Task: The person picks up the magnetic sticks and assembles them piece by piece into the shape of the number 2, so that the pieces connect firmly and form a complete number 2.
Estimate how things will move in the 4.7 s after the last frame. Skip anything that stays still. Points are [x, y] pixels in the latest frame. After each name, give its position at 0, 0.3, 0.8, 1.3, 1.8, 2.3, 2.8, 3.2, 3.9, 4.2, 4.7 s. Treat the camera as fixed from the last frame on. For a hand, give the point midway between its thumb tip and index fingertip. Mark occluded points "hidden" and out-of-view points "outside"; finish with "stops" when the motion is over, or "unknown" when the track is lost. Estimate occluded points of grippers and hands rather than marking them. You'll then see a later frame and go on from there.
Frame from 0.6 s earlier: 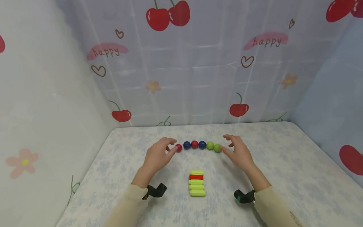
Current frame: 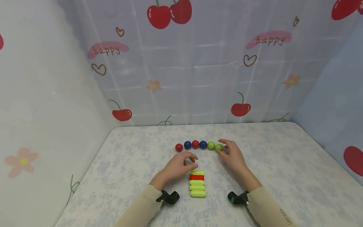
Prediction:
lime green magnetic stick: [197, 173] [197, 173] [198, 172] [198, 170] [197, 163] [196, 158] [196, 159] stops
green magnetic ball: [219, 148] [219, 148] [219, 150] [220, 150] [220, 150] [213, 155] [209, 159] stops
left hand: [199, 163] [201, 168] [199, 171] [198, 170] [197, 163] [194, 159] [195, 160] [195, 161] [196, 161] [195, 160] [193, 157]
right hand: [219, 145] [219, 148] [220, 149] [220, 149] [221, 149] [214, 154] [210, 159] stops

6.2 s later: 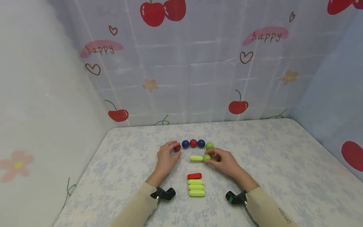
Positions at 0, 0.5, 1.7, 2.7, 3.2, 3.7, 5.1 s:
red magnetic ball: [177, 148] [178, 151] [186, 156] stops
left hand: [182, 148] [182, 150] [189, 156] stops
right hand: [207, 157] [206, 158] [207, 156] [207, 155] [208, 154] [203, 161] [202, 173]

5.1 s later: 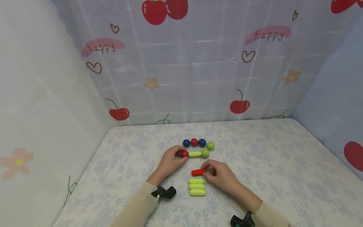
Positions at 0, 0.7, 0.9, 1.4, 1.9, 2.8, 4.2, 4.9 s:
red magnetic stick: [199, 172] [208, 160] [211, 158] [212, 157] [210, 158] [207, 159] stops
right hand: [203, 172] [213, 162] [216, 160] [216, 159] [213, 161] [211, 162] [214, 144] [213, 147]

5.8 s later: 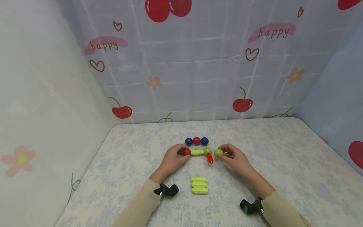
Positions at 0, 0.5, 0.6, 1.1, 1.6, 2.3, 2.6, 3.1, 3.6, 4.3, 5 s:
green magnetic ball: [218, 153] [218, 164] [216, 165] [214, 165] [213, 166] stops
left hand: [191, 153] [191, 152] [191, 152] [191, 152] [191, 152] [190, 150] [188, 149] [186, 148] [191, 159] [199, 175] [198, 176]
right hand: [220, 152] [218, 163] [217, 164] [215, 165] [214, 166] [211, 169] stops

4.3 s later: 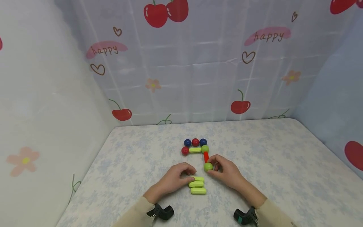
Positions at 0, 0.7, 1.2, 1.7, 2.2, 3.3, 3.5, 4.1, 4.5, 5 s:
lime green magnetic stick: [197, 179] [197, 176] [195, 171] [195, 170] [197, 170] stops
left hand: [197, 176] [196, 176] [194, 172] [194, 170] [195, 170] [192, 164] [190, 161] [185, 140] [190, 139] [192, 141]

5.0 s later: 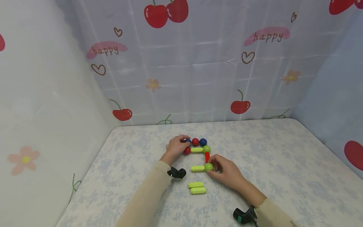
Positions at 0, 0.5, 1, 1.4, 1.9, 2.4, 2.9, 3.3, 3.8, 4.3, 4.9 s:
blue magnetic ball: [188, 143] [187, 142] [185, 141] [185, 140] [185, 152] [186, 162] stops
left hand: [192, 141] [191, 140] [189, 138] [187, 137] [189, 151] [189, 161] [190, 164] stops

